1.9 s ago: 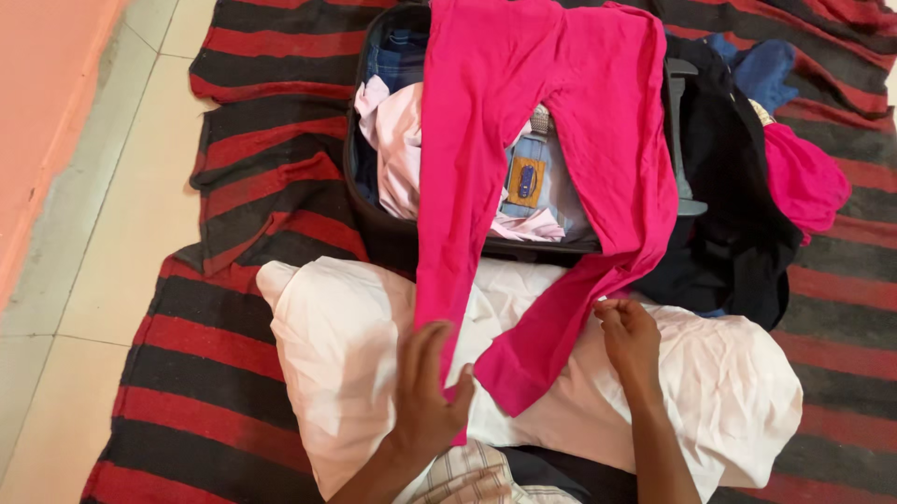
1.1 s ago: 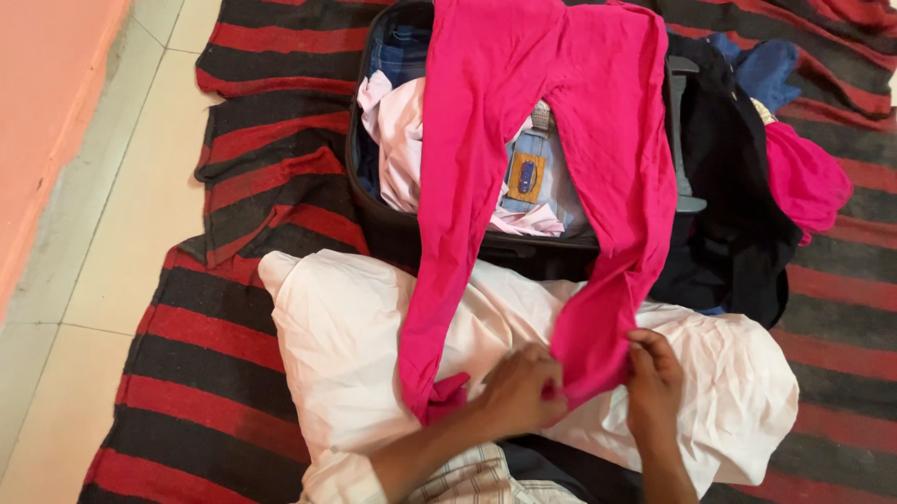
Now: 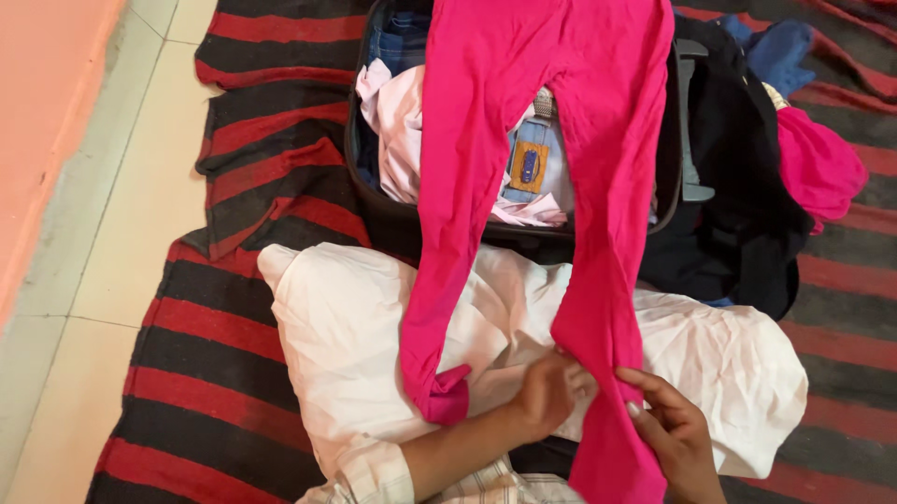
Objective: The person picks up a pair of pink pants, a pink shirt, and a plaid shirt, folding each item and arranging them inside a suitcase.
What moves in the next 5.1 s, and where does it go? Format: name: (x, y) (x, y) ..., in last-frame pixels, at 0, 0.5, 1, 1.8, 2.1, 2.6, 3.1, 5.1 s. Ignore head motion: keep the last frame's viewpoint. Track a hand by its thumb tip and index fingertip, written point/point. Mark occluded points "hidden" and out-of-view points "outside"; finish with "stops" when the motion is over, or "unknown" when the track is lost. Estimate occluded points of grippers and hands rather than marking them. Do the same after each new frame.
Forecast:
bright pink pants: (563, 81) (566, 84) (557, 75) (552, 60) (555, 66) (554, 81) (550, 97) (750, 78)
left hand: (570, 346)/(588, 340) (549, 366)/(545, 359) (453, 221)/(447, 217) (435, 139)/(411, 131) (432, 148)/(417, 133) (514, 176)/(515, 173) (470, 192)/(455, 175) (590, 304)/(597, 270)
right hand: (631, 412)/(624, 376) (674, 416)/(696, 394) (470, 228)/(468, 239) (509, 117)/(509, 133) (551, 129)/(548, 136) (555, 166)/(562, 165) (599, 176)/(624, 161) outside

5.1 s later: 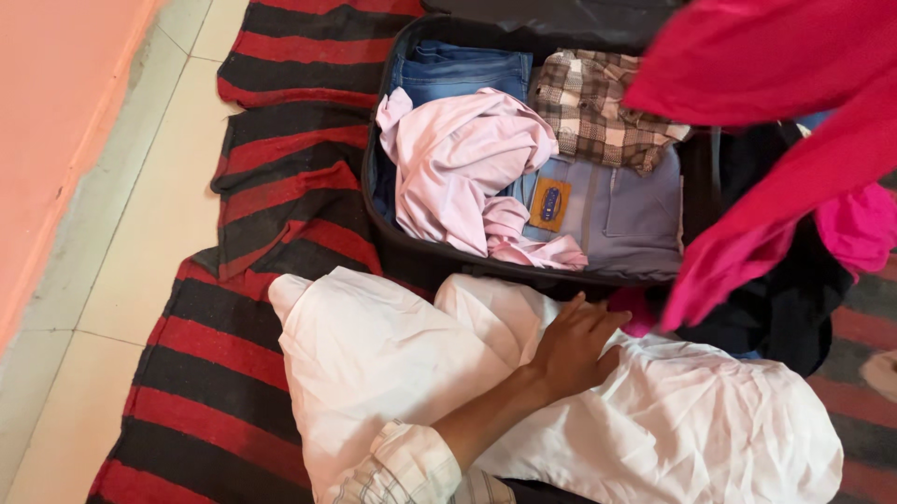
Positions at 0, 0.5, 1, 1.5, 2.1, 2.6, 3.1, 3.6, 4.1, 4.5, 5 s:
bright pink pants: (806, 133) (864, 198) (806, 231) stops
light pink shirt: (462, 168) (462, 168) (462, 168) (462, 168) (542, 204) (556, 218) (568, 238) (597, 248) (588, 254) (574, 234) (572, 262)
left hand: (615, 350)/(625, 314) (599, 336)/(605, 318) (585, 294)/(574, 252) (494, 203)/(473, 162) (562, 323)/(573, 317) (517, 305)/(515, 294) (550, 372)/(555, 362) (517, 312)/(512, 293) (518, 250)/(521, 214) (501, 278)/(511, 270) (436, 237)/(441, 237)
right hand: (846, 19)/(840, 16) (778, 224)/(780, 219) (733, 177)/(733, 165) (546, 221)/(545, 194) (599, 243)/(619, 214) (618, 263)/(614, 252) (605, 285)/(652, 244) (688, 256)/(686, 251) (725, 273)/(754, 266) (588, 255)/(602, 227) (723, 260)/(724, 259)

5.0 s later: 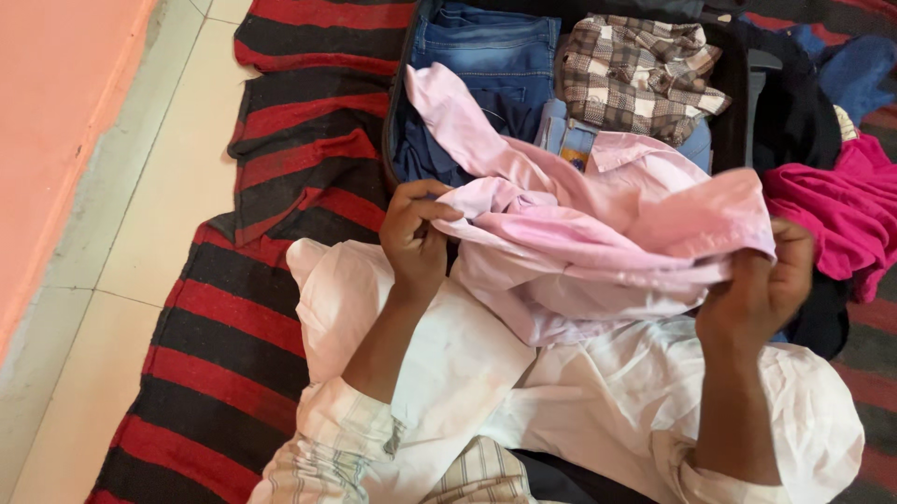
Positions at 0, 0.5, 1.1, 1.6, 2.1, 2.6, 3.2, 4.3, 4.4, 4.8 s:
light pink shirt: (596, 238) (616, 169) (625, 177) (581, 209) (580, 218) (597, 242) (570, 283) (549, 289) (549, 289) (549, 276)
left hand: (447, 210)/(452, 210) (538, 47)/outside (550, 280)/(536, 277) (426, 236)/(433, 211) (393, 240)/(419, 229) (466, 342)/(460, 265) (423, 388)/(446, 358) (469, 192)/(454, 201) (487, 133)/(474, 149) (515, 92)/(503, 108)
right hand: (746, 240)/(748, 238) (751, 15)/(755, 11) (654, 271)/(719, 242) (703, 268)/(700, 246) (761, 313)/(726, 283) (782, 418)/(744, 315) (699, 434)/(698, 388) (700, 225)/(704, 237) (689, 157)/(676, 172) (667, 96)/(678, 99)

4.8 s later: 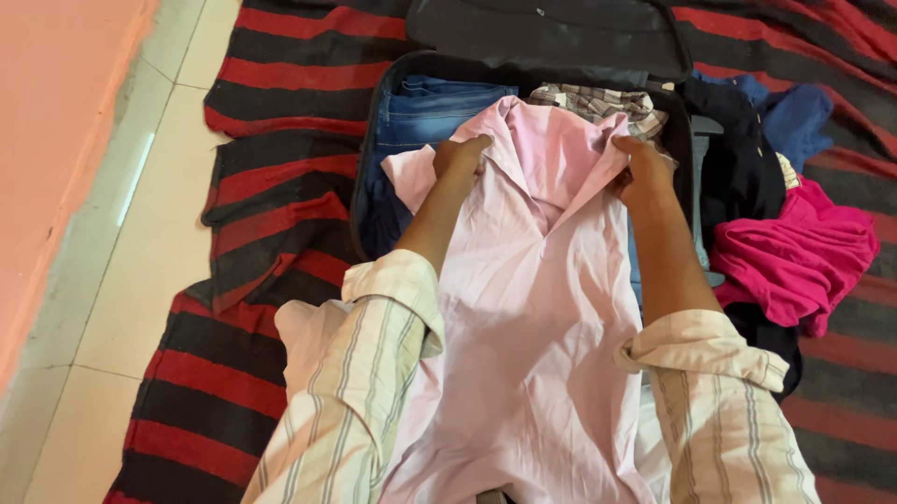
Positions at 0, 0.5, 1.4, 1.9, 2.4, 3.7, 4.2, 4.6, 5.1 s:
light pink shirt: (526, 308) (520, 313) (510, 310) (518, 310) (513, 310) (516, 306) (522, 307) (519, 307) (509, 291)
left hand: (487, 137)/(476, 151) (506, 161)/(512, 150) (553, 179)/(560, 141) (527, 162)/(522, 158) (530, 173)/(518, 179) (494, 139)/(501, 146) (496, 164)/(487, 132) (468, 147)/(455, 131) (441, 99)/(437, 92)
right hand: (624, 139)/(635, 141) (552, 203)/(550, 192) (565, 209)/(569, 207) (577, 160)/(574, 181) (577, 166)/(571, 171) (629, 155)/(615, 160) (628, 187)/(641, 160) (650, 182)/(672, 182) (630, 133)/(629, 132)

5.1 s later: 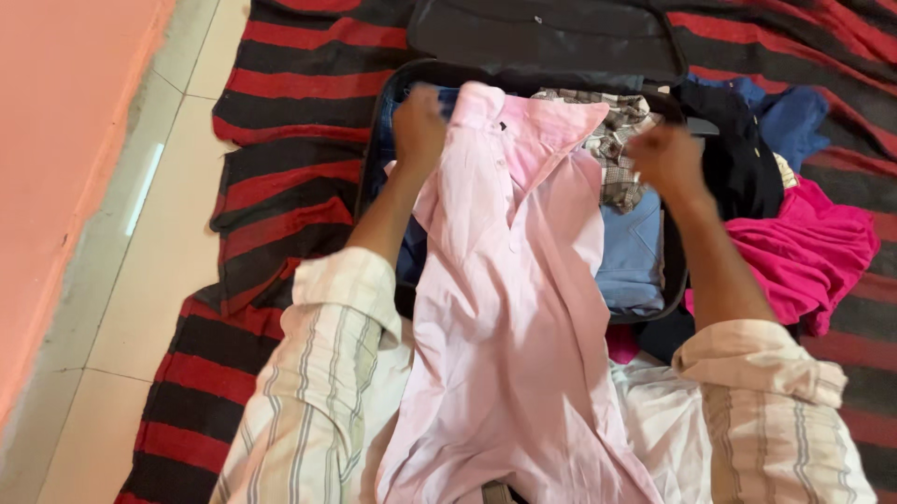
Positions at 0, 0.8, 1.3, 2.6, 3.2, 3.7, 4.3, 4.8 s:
light pink shirt: (512, 301) (516, 306) (530, 274) (557, 268) (547, 309) (550, 293) (541, 292) (526, 294)
left hand: (443, 110)/(440, 103) (511, 173)/(522, 151) (432, 121)/(427, 83) (432, 120)/(453, 83) (593, 279)/(588, 246) (520, 239)/(530, 236) (511, 283)/(515, 272) (406, 195)/(390, 181)
right hand: (634, 142)/(632, 140) (576, 201)/(582, 139) (767, 141)/(773, 116) (813, 155)/(822, 137) (648, 161)/(619, 163) (647, 265)/(656, 243) (666, 360)/(677, 339) (656, 348)/(656, 317)

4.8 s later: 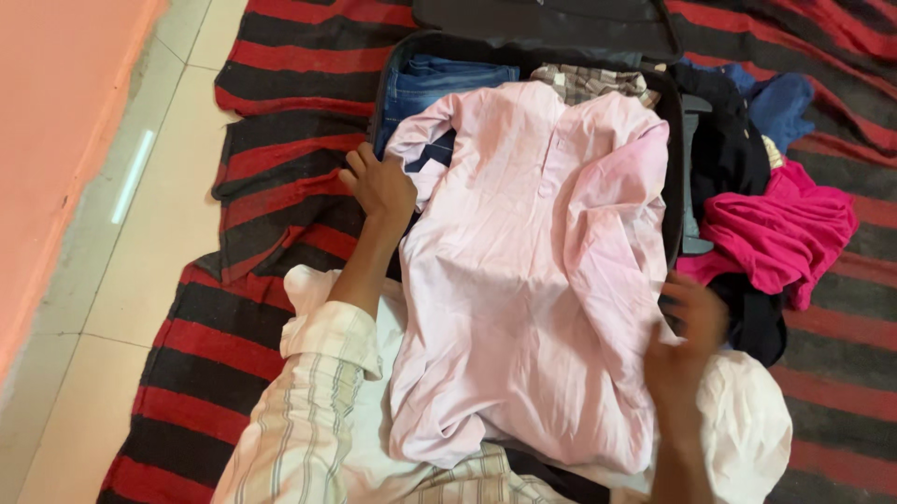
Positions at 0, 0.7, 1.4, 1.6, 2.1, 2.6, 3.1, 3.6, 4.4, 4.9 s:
light pink shirt: (526, 273) (522, 264) (520, 285) (522, 283) (531, 291) (534, 282) (530, 289) (559, 223) (535, 231) (527, 192)
left hand: (406, 174)/(389, 160) (429, 267)/(448, 242) (483, 154)/(466, 159) (483, 118)/(474, 102) (495, 187)/(485, 204) (470, 158)/(490, 148) (491, 219)/(484, 200) (506, 7)/outside (435, 117)/(414, 91) (468, 298)/(450, 256)
right hand: (655, 321)/(655, 290) (542, 284)/(538, 259) (516, 230)/(528, 196) (512, 225)/(529, 188) (648, 144)/(659, 147) (677, 181)/(682, 178) (638, 242)/(635, 225) (662, 75)/(682, 50) (664, 169)/(680, 142) (541, 270)/(544, 252)

